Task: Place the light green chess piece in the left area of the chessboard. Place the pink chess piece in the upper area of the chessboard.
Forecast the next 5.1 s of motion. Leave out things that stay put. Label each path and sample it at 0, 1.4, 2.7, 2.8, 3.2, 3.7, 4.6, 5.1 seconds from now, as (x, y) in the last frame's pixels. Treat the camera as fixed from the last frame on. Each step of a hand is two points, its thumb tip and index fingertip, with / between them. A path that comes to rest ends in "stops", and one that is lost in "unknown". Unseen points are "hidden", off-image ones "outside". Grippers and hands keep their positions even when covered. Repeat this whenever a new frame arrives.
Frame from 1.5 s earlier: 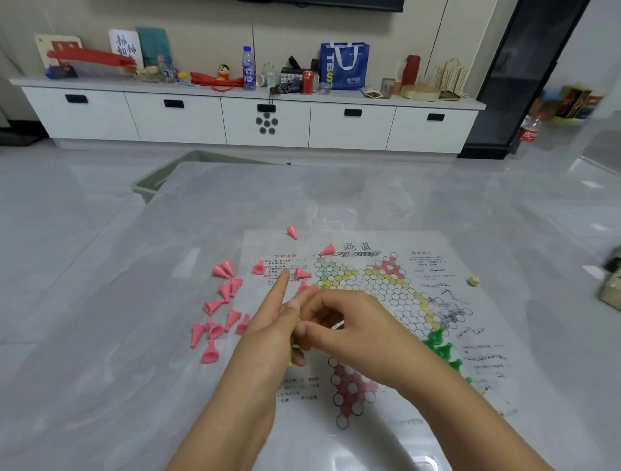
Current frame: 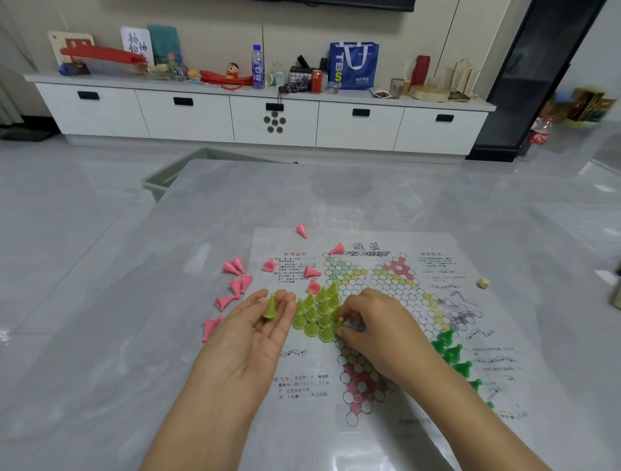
light green cone piece: (271, 308) (361, 315) hidden hidden (341, 342) stops
handful of pink cone pieces: (211, 328) (224, 317) (187, 310) (164, 307) (169, 306) (209, 322) (313, 346) (312, 323)
pink cone piece: hidden hidden hidden hidden hidden hidden (330, 293) (435, 239)
left hand: (273, 297)/(277, 289) (259, 326)/(258, 285) (212, 282)/(200, 288) (180, 288)/(175, 282) (187, 281)/(182, 288) (242, 302)/(249, 292) (335, 311)/(330, 318) unknown
right hand: (333, 317)/(332, 308) (361, 309)/(361, 314) (320, 295)/(319, 309) (287, 302)/(281, 309) (238, 335)/(230, 316) (207, 319)/(197, 315) (330, 294)/(321, 294) (431, 239)/(431, 236)

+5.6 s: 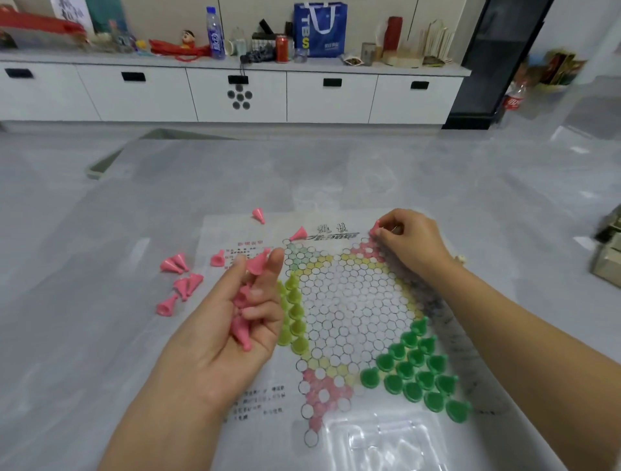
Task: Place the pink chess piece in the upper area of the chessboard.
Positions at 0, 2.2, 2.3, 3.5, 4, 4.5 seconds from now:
handful of pink cone pieces: (243, 313) (240, 312) (240, 313) (228, 317) (233, 318) (239, 321)
pink cone piece: (257, 263) (365, 238) stops
pink cone piece: (298, 234) (298, 234) (298, 234) (398, 203) (380, 240) (379, 242)
left hand: (249, 255)/(273, 258) (237, 248)/(272, 248) (232, 248)/(273, 248) (243, 272)/(251, 260) (263, 285)/(258, 278) (261, 274)/(274, 252)
right hand: (376, 224)/(374, 223) (365, 229)/(361, 226) (365, 230)/(360, 226) (396, 201)/(396, 197) (380, 233)/(380, 232) (381, 236)/(380, 233)

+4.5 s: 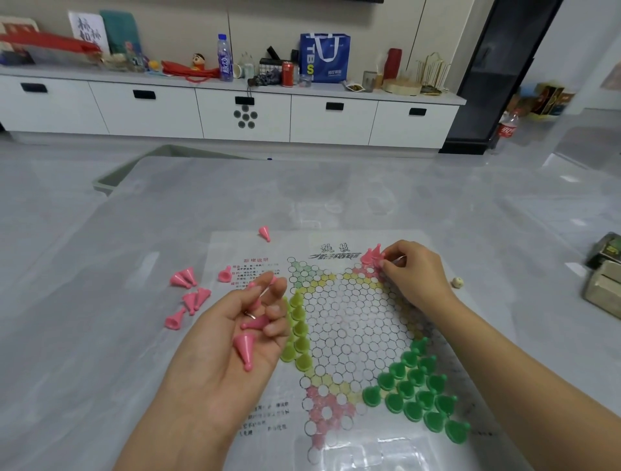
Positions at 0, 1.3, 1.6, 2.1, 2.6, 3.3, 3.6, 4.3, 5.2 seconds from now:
handful of pink cone pieces: (248, 337) (229, 346) (229, 346) (207, 339) (145, 342) (128, 344) (135, 343) (185, 336) (159, 342)
pink cone piece: (270, 280) (270, 280) (270, 280) (270, 280) (247, 270) hidden hidden hidden hidden
pink cone piece: hidden (276, 295) (276, 295) (276, 295) (276, 295) (261, 292) (254, 290) hidden hidden
left hand: (271, 292)/(283, 271) (240, 299)/(240, 291) (239, 299)/(239, 291) (199, 294)/(209, 277) (135, 302)/(152, 286) (134, 301)/(138, 283) (145, 301)/(146, 284) (191, 295)/(201, 286) (157, 307)/(165, 305)
right hand: (382, 257)/(381, 254) (352, 252)/(350, 248) (354, 253)/(352, 250) (304, 264)/(294, 252) (258, 266)/(252, 267) (233, 284)/(214, 276) (233, 278)/(220, 283) (281, 249)/(265, 257) (299, 296)/(286, 296)

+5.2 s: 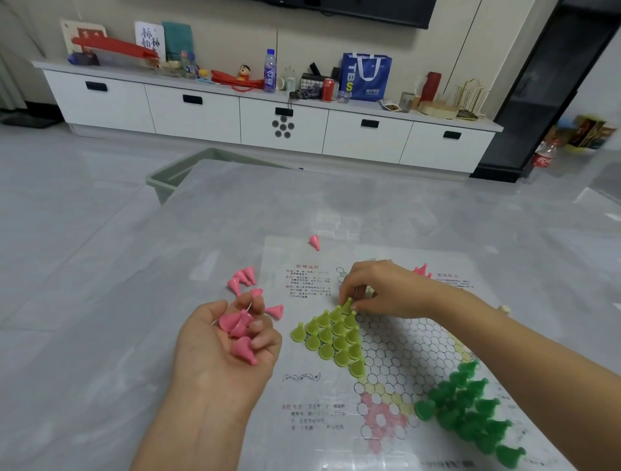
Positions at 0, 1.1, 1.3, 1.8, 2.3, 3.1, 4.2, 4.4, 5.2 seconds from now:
handful of pink cone pieces: (240, 332) (207, 336) (227, 333) (234, 316) (233, 305) (215, 310) (294, 334) (311, 339) (301, 333)
pink cone piece: hidden (261, 289) (244, 280) (323, 247) (493, 257) (419, 287) stops
pink cone piece: hidden hidden hidden hidden hidden hidden (286, 299) (343, 333) (433, 295)
left hand: (236, 301)/(249, 300) (190, 301)/(212, 294) (215, 303)/(240, 287) (232, 286)/(239, 293) (240, 297)/(226, 294) (237, 294)/(236, 303) (279, 293)/(287, 309) (329, 306)/(333, 328) (312, 300)/(319, 319)
right hand: (350, 306)/(337, 304) (257, 299)/(251, 294) (242, 287)/(235, 281) (320, 231)/(308, 252) (492, 251)/(491, 253) (418, 281)/(416, 279) (443, 252)/(433, 248) (405, 266)/(392, 259) (331, 416)/(330, 405)

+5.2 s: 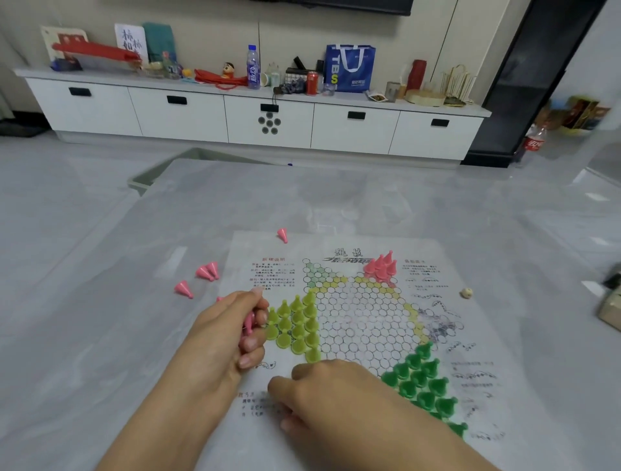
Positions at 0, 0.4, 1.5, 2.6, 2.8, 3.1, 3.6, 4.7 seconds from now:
handful of pink cone pieces: (248, 322) (236, 318) (231, 313) (119, 323) (131, 321) (194, 318) (229, 311) (260, 323)
pink cone piece: (377, 279) (416, 262) (395, 278) stops
pink cone piece: (212, 269) (212, 269) (212, 269) (202, 275) (212, 267) (174, 289) (402, 217) (400, 291)
left hand: (262, 290)/(266, 308) (246, 289)/(251, 304) (226, 313)/(244, 274) (119, 294)/(118, 284) (133, 294)/(131, 282) (196, 288)/(201, 275) (235, 280)/(247, 286) (285, 300)/(281, 283)
right hand: (279, 401)/(280, 390) (412, 264)/(416, 254) (397, 274)/(395, 271) (193, 276)/(191, 267) (208, 263)/(201, 263) (174, 299)/(156, 290) (394, 215)/(397, 208) (400, 282)/(400, 279)

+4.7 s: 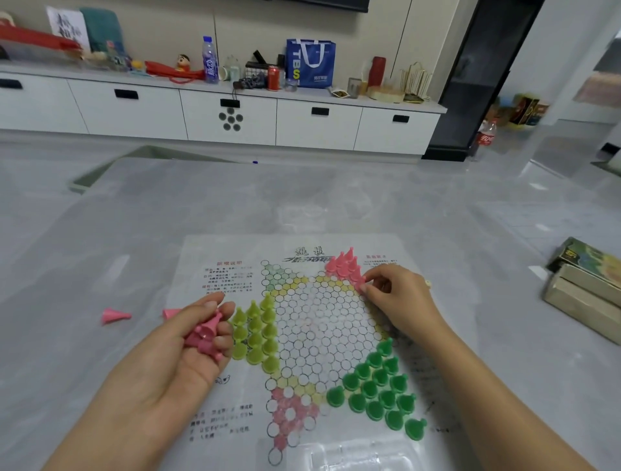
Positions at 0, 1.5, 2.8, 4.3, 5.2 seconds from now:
handful of pink cone pieces: (205, 337) (233, 338) (211, 335) (218, 340) (215, 339)
pink cone piece: hidden (272, 309) (321, 269) stops
left hand: (229, 311)/(231, 291) (245, 304)/(276, 282) (222, 300)/(243, 287) (230, 301)/(256, 284) (225, 298)/(253, 282)
right hand: (361, 279)/(361, 275) (260, 308)/(260, 304) (315, 264)/(312, 255) (340, 262)/(335, 267) (339, 256)/(331, 259)

